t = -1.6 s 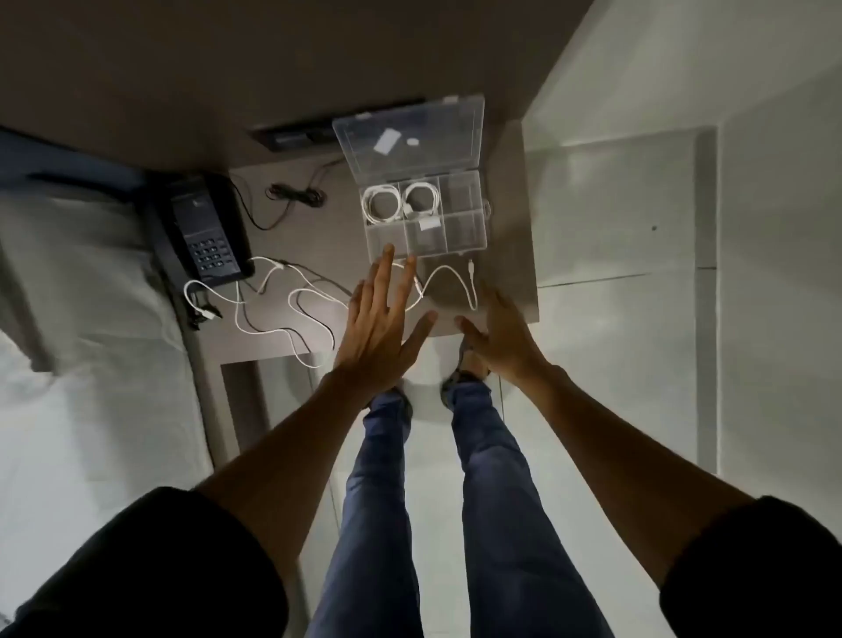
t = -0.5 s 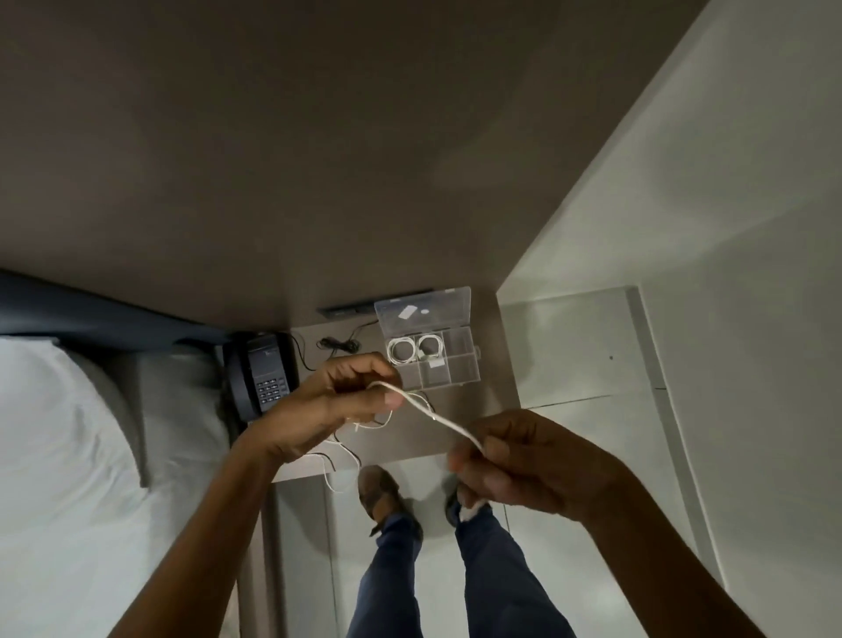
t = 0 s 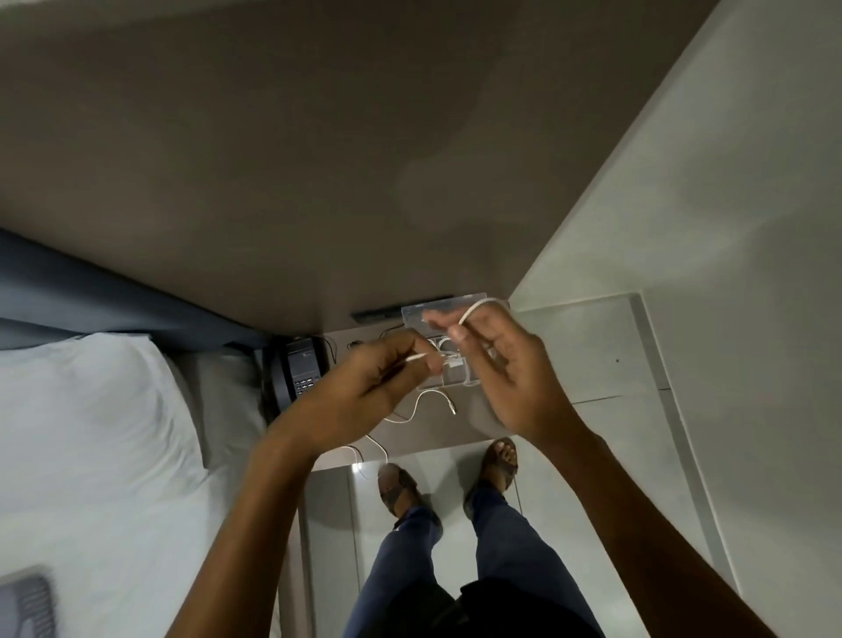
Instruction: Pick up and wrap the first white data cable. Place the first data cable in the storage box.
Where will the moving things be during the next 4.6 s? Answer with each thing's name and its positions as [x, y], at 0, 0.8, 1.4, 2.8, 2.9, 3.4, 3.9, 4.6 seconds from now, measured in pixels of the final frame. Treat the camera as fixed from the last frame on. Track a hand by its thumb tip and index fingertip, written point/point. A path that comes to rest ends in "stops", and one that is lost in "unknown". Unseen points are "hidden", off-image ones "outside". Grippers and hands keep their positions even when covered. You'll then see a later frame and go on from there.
white data cable: [450, 337] [495, 338] [518, 287] [452, 360] [456, 362] [477, 337] [479, 340] [487, 390]
left hand: [432, 365]/[444, 377] [481, 332]/[451, 369] [471, 346]/[456, 397] [447, 313]/[482, 299] [454, 317]/[487, 284] [466, 336]/[495, 330] [442, 355]/[459, 330] [484, 393]/[496, 391]
right hand: [462, 332]/[443, 325] [512, 329]/[492, 323] [558, 236]/[516, 217] [482, 349]/[430, 375] [489, 348]/[456, 380] [520, 319]/[494, 352] [519, 320]/[463, 332] [525, 369]/[506, 386]

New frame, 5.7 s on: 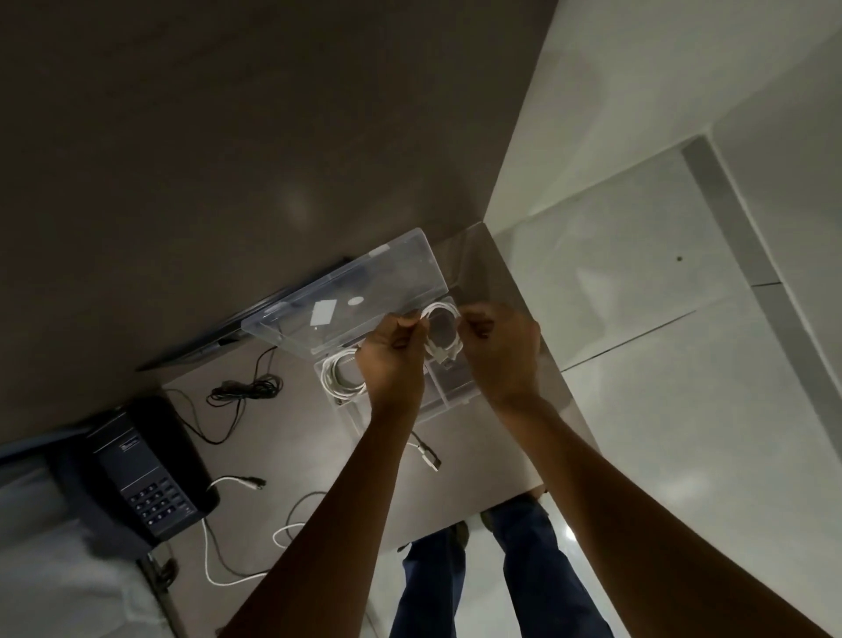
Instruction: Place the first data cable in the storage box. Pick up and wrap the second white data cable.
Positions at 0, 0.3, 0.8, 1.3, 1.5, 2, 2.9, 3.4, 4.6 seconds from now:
white data cable: [441, 332] [440, 332] [439, 329] [437, 330] [438, 329] [438, 338] [425, 371] stops
white data cable: [279, 535] [279, 535] [279, 535] [279, 535] [279, 535] [279, 535] [267, 619] hidden hidden
left hand: [420, 324]/[420, 327] [419, 330]/[416, 328] [432, 351]/[428, 341] [425, 367]/[422, 356] [425, 356]/[422, 350] [444, 345]/[433, 341] [392, 533]/[397, 474] unknown
right hand: [460, 314]/[459, 322] [455, 322]/[459, 327] [463, 348]/[459, 337] [444, 346]/[454, 341] [437, 328]/[454, 331] [455, 385]/[469, 381] [400, 536]/[397, 543] unknown

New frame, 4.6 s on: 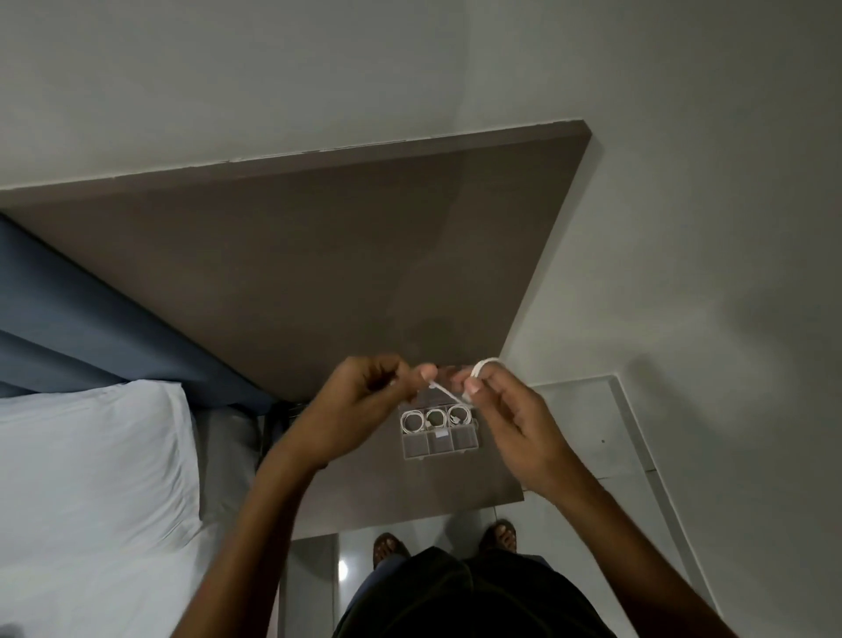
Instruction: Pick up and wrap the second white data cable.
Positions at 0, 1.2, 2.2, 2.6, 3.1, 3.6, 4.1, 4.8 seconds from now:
white data cable: [458, 392] [521, 296] [467, 347] [457, 351] [466, 346] [459, 368] [492, 346] [484, 358]
left hand: [429, 364]/[413, 399] [445, 352]/[444, 386] [429, 368]/[441, 364] [421, 357]/[437, 369] [421, 342]/[431, 325] [438, 314]/[465, 279] [457, 378]/[476, 371] [459, 361]/[473, 343]
right hand: [469, 392]/[444, 389] [550, 282]/[532, 255] [485, 329]/[460, 305] [473, 330]/[435, 328] [483, 331]/[445, 328] [468, 347]/[432, 356] [507, 330]/[480, 307] [494, 342]/[456, 333]

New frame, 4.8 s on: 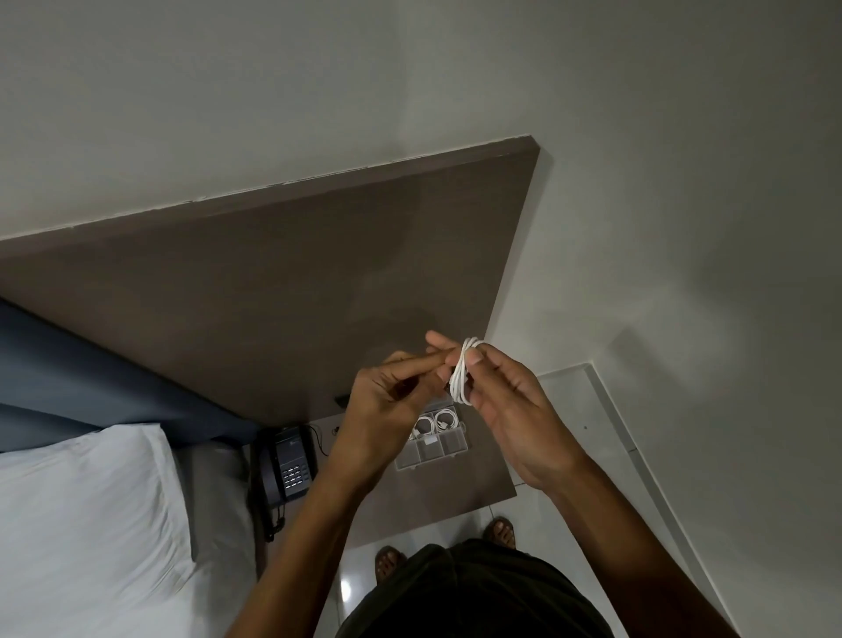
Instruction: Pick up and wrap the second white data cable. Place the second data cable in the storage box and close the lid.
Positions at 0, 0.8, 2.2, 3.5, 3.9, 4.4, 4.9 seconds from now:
white data cable: [462, 371] [440, 386] [452, 436] stops
left hand: [439, 375]/[451, 356] [425, 363]/[450, 366] [441, 435]/[440, 431] [443, 447]/[442, 437] [446, 451]/[444, 443] [421, 406]/[415, 392] [416, 398]/[404, 389]
right hand: [470, 354]/[434, 348] [462, 361]/[443, 367] [464, 438]/[462, 434] [468, 441]/[466, 438] [460, 440]/[466, 439] [460, 446]/[467, 444] [466, 451]/[468, 446]

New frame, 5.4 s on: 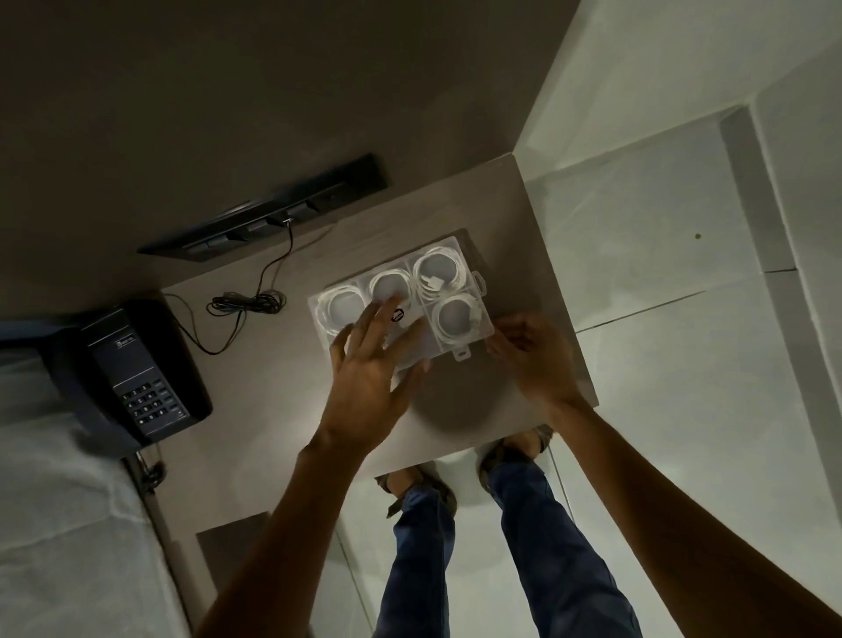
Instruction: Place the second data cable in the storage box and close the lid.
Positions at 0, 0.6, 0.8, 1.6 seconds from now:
left hand: [420, 363]/[418, 318] [377, 376]/[367, 319] [378, 377]/[365, 321] [374, 375]/[332, 313]
right hand: [490, 331]/[493, 331] [456, 353]/[447, 310] [464, 345]/[448, 311] [437, 370]/[451, 300]

